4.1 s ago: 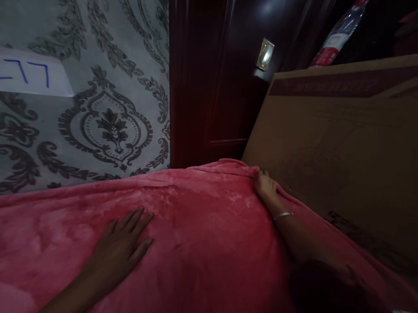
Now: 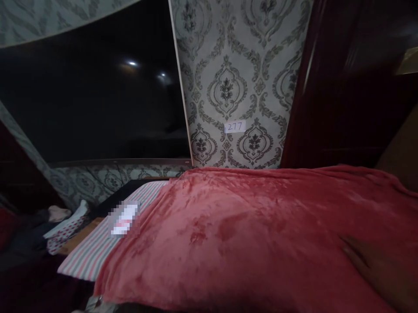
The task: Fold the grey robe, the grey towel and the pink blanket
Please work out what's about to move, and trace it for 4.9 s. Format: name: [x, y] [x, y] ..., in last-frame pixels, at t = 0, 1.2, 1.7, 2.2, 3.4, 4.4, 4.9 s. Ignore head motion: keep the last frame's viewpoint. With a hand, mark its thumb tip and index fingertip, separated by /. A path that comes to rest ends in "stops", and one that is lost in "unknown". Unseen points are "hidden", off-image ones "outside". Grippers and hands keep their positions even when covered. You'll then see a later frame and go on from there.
pink fleece blanket: [268, 233] [270, 235] [270, 239] [270, 241] [253, 230] [260, 235] [257, 233]

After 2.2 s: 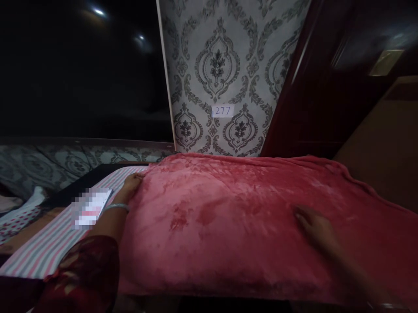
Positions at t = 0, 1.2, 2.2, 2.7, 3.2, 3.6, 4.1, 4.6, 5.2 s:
pink fleece blanket: [245, 222] [230, 213] [237, 217] [234, 216] [235, 216] [235, 217] [231, 219] [234, 217] [232, 213]
right hand: [296, 213]/[291, 208] [295, 194]/[296, 187] [255, 189]/[253, 190] [258, 185]/[256, 188] [262, 182]/[261, 184] [261, 182]/[260, 185] [261, 183]/[260, 185] [257, 184]/[255, 186] [256, 188]/[254, 189]

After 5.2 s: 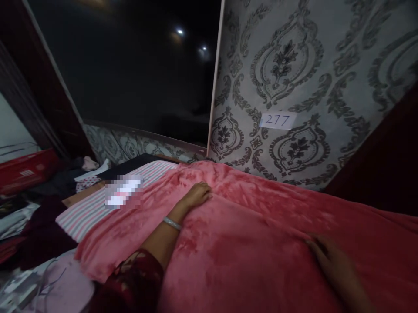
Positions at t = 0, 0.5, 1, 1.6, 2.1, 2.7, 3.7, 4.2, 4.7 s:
pink fleece blanket: [258, 248] [258, 245] [255, 250] [258, 252] [254, 252] [257, 251] [251, 246] [251, 245] [263, 257]
left hand: [211, 195]/[210, 195] [193, 181]/[196, 182] [175, 177]/[177, 172] [172, 170]/[174, 171] [197, 188]/[197, 186] [196, 178]/[192, 182] [195, 187]/[192, 190] [188, 191]/[186, 192] [187, 179]/[187, 181]
right hand: [309, 239]/[304, 237] [310, 239]/[305, 238] [309, 239]/[306, 238] [308, 240]/[304, 239] [307, 239]/[303, 238] [324, 242]/[319, 244] unknown

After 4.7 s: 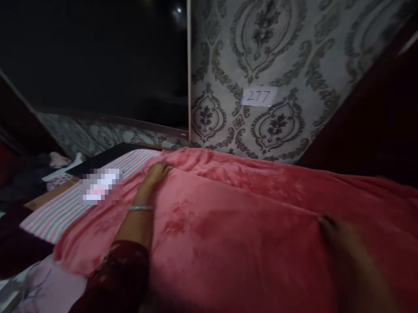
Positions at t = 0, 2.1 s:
pink fleece blanket: [245, 228] [262, 256]
left hand: [170, 167]/[171, 169] [148, 122]/[140, 129]
right hand: [319, 216]/[316, 220] outside

